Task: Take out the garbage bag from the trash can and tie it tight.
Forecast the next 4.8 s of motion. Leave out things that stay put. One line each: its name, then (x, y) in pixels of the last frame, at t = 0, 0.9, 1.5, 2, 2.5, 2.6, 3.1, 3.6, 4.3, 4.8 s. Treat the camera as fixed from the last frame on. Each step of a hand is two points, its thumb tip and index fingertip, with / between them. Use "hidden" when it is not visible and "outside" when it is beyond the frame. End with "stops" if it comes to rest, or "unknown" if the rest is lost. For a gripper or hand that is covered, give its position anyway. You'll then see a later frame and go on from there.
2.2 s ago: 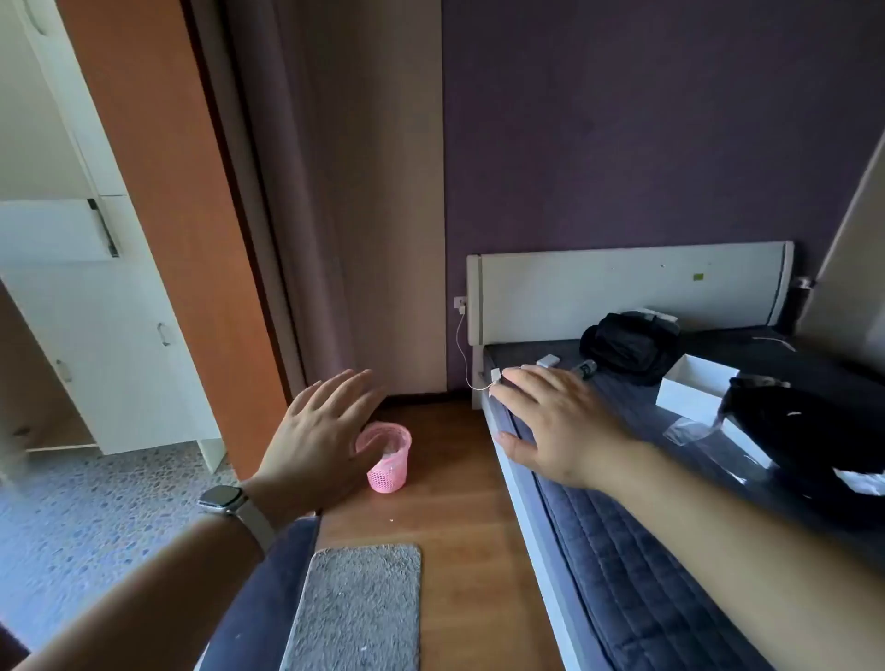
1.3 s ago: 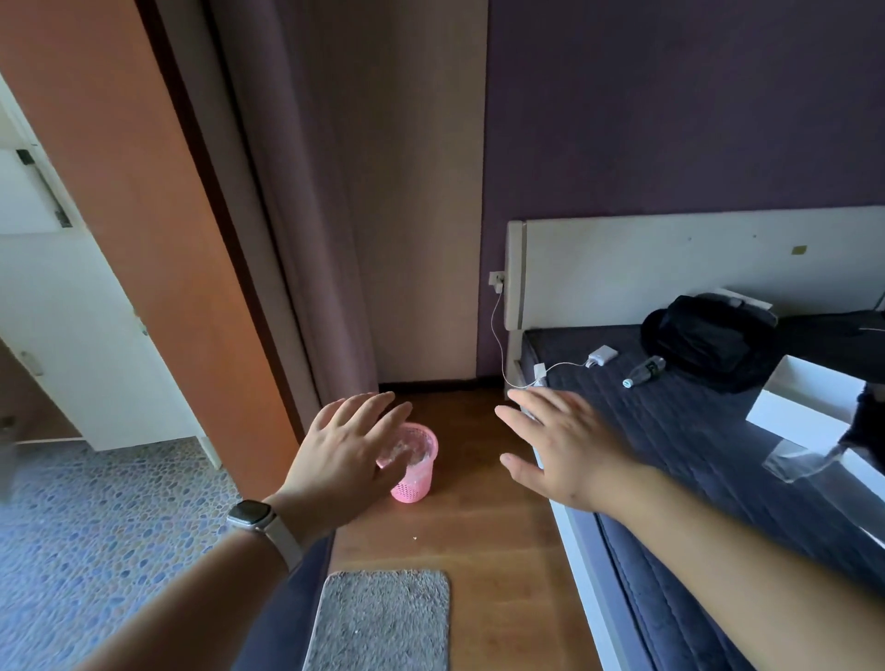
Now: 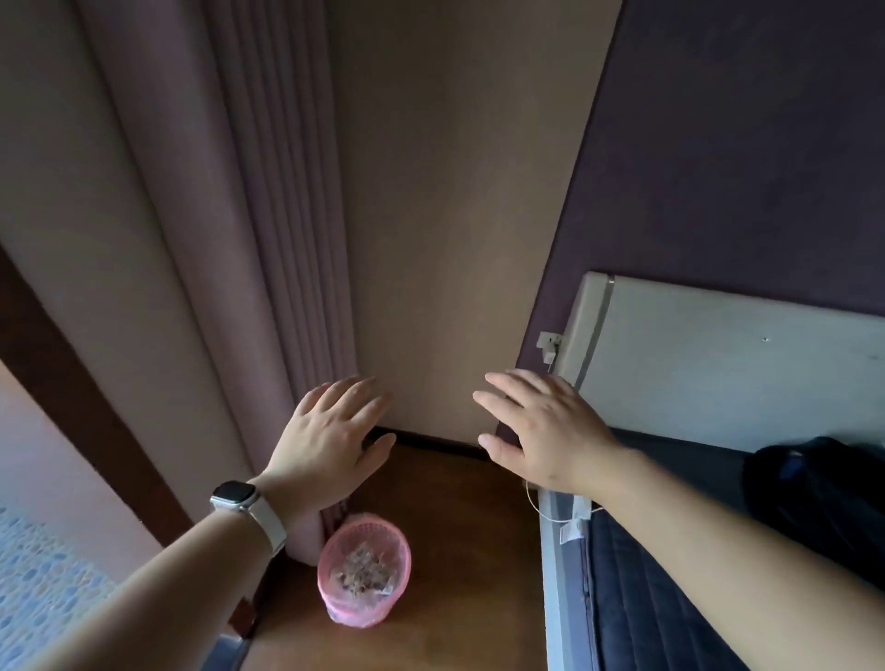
translucent plastic garbage bag with scraps: (364, 570) (364, 570) (364, 570) (364, 570) (364, 570) (364, 570) (369, 568) (370, 567) (371, 586) (369, 590)
left hand: (391, 432)/(381, 405) (334, 387)/(308, 379) (350, 476)/(329, 472) (378, 585)/(359, 585) (356, 616)/(342, 623) (351, 617)/(335, 624) (357, 613)/(355, 624) (345, 619)/(350, 618) (338, 628)/(334, 639) (322, 636)/(327, 638)
right hand: (485, 435)/(483, 396) (378, 359)/(359, 351) (377, 453)/(359, 446) (401, 540)/(384, 532) (389, 525)/(377, 515) (384, 525)/(373, 514) (375, 521)/(377, 518) (377, 530)/(379, 526) (374, 547)/(373, 536) (355, 538)/(356, 539)

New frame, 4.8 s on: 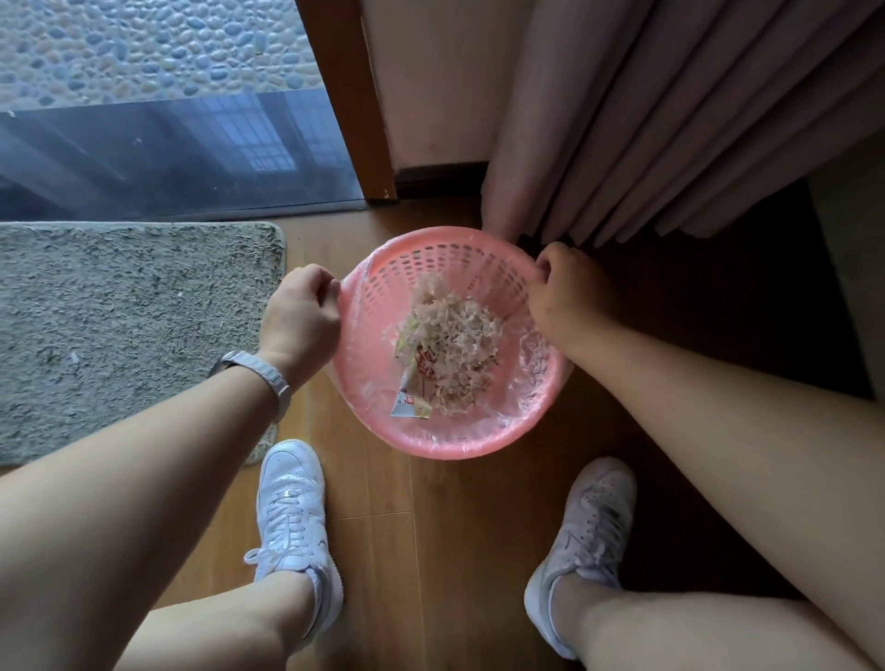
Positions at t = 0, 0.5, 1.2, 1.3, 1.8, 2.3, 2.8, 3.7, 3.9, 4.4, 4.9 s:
translucent plastic garbage bag with scraps: (447, 349) (443, 359) (447, 366) (439, 366) (412, 375) (399, 397) (426, 401) (452, 389) (456, 394) stops
left hand: (331, 285)/(335, 298) (352, 283)/(352, 297) (335, 343)/(336, 352) (332, 339)/(331, 352) (341, 328)/(343, 337) (300, 320)/(302, 330) (350, 268)/(342, 283) (460, 250)/(441, 196) (456, 258)/(462, 239) (453, 230)/(475, 242) (446, 225)/(451, 242)
right hand: (539, 266)/(538, 270) (461, 330)/(457, 338) (509, 366)/(540, 370) (492, 364)/(522, 369) (430, 337)/(435, 341) (440, 315)/(444, 323) (487, 259)/(485, 270) (466, 273)/(423, 231) (454, 258)/(433, 244) (458, 234)/(451, 256) (474, 226)/(482, 240)

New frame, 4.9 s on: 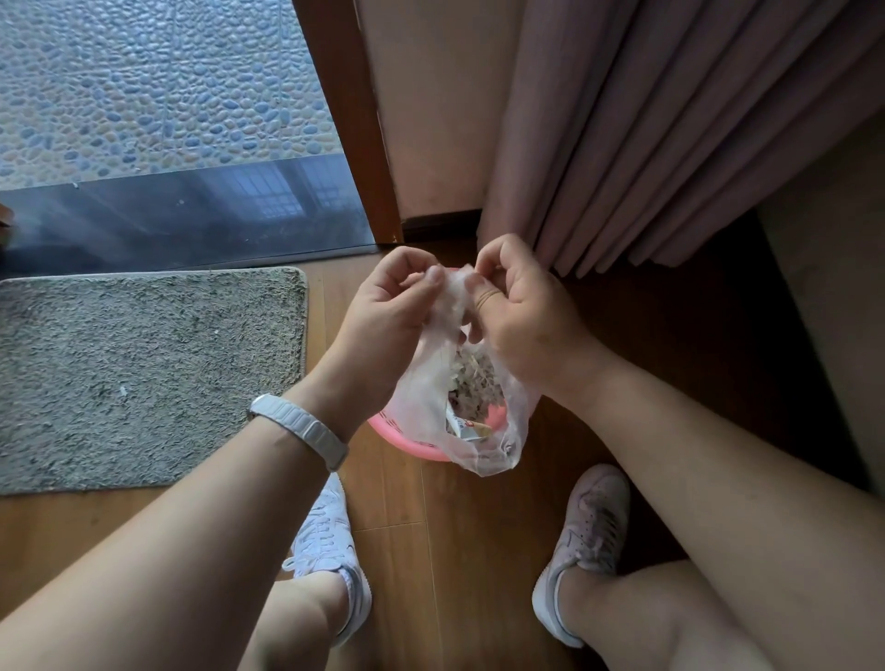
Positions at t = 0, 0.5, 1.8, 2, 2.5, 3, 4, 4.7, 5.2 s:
translucent plastic garbage bag with scraps: (462, 387) (478, 382) (458, 378) (458, 375) (472, 338) (470, 334) (471, 364) (454, 339) (425, 281)
left hand: (448, 270)/(452, 282) (484, 276)/(459, 289) (460, 306)/(434, 300) (456, 302)/(455, 287) (397, 259)/(406, 275) (346, 286)/(357, 304) (450, 291)/(440, 274) (458, 285)/(465, 296) (404, 167)/(411, 173)
right hand: (467, 270)/(473, 280) (509, 254)/(511, 262) (463, 317)/(465, 284) (471, 300)/(466, 293) (535, 245)/(529, 257) (605, 252)/(595, 252) (447, 288)/(442, 274) (431, 337)/(456, 271) (440, 266)/(443, 252)

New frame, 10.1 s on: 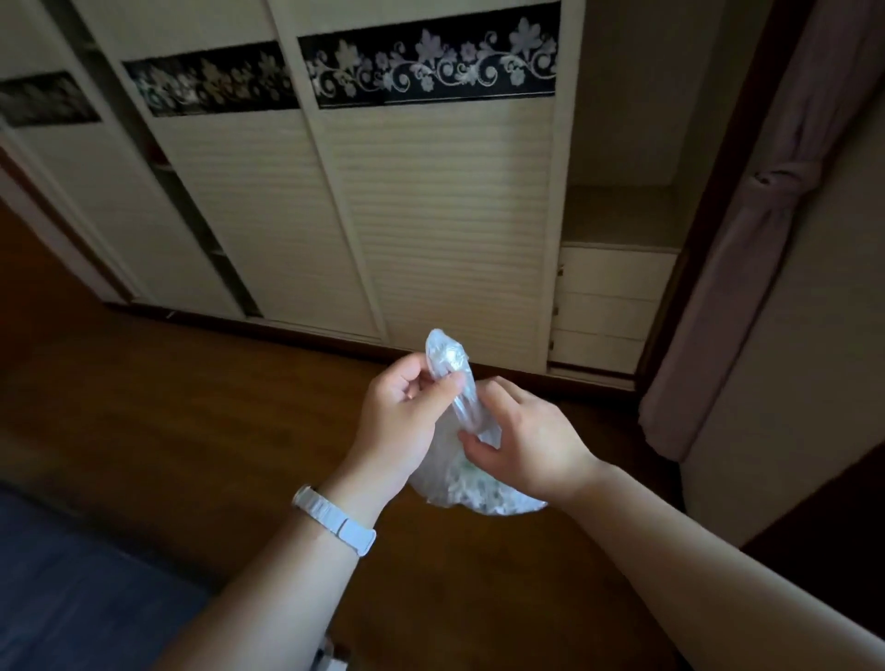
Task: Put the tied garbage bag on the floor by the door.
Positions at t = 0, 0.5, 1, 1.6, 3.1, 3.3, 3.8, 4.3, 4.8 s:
translucent plastic garbage bag with scraps: (456, 457) (386, 345) (307, 268) (273, 205) outside outside outside outside outside
left hand: (462, 374)/(461, 369) (375, 282)/(378, 279) (292, 223)/(294, 220) (257, 176)/(260, 179) outside outside outside outside outside
right hand: (462, 435)/(471, 405) (390, 331)/(388, 301) (314, 258)/(309, 238) (273, 202)/(268, 191) outside outside outside outside outside

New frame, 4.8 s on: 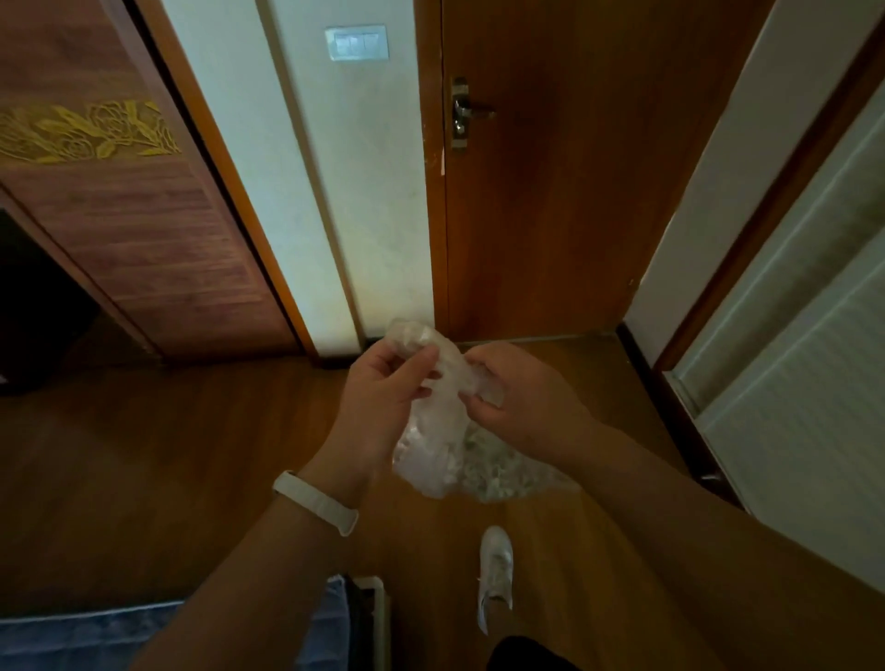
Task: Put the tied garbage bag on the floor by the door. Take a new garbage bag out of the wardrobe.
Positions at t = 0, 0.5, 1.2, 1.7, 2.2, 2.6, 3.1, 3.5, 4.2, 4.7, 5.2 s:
translucent plastic garbage bag with scraps: (445, 434) (452, 255) (394, 219) (378, 227) (387, 296) (395, 326) (398, 334) (409, 327) (409, 327) (409, 327) hidden
left hand: (428, 350)/(436, 344) (433, 216)/(438, 219) (390, 186)/(394, 188) (375, 208)/(380, 206) (382, 285)/(386, 282) (393, 317)/(394, 317) (392, 330)/(389, 328) (391, 311)/(387, 307) (392, 227)/(395, 221) (456, 170)/(462, 163) (637, 188)/(660, 166)
right hand: (458, 392)/(459, 358) (453, 246)/(452, 226) (400, 216)/(401, 207) (387, 232)/(386, 224) (394, 302)/(392, 292) (401, 331)/(398, 323) (404, 333)/(402, 330) (406, 307)/(405, 306) (405, 221)/(411, 221) (470, 167)/(483, 170) (669, 203)/(705, 197)

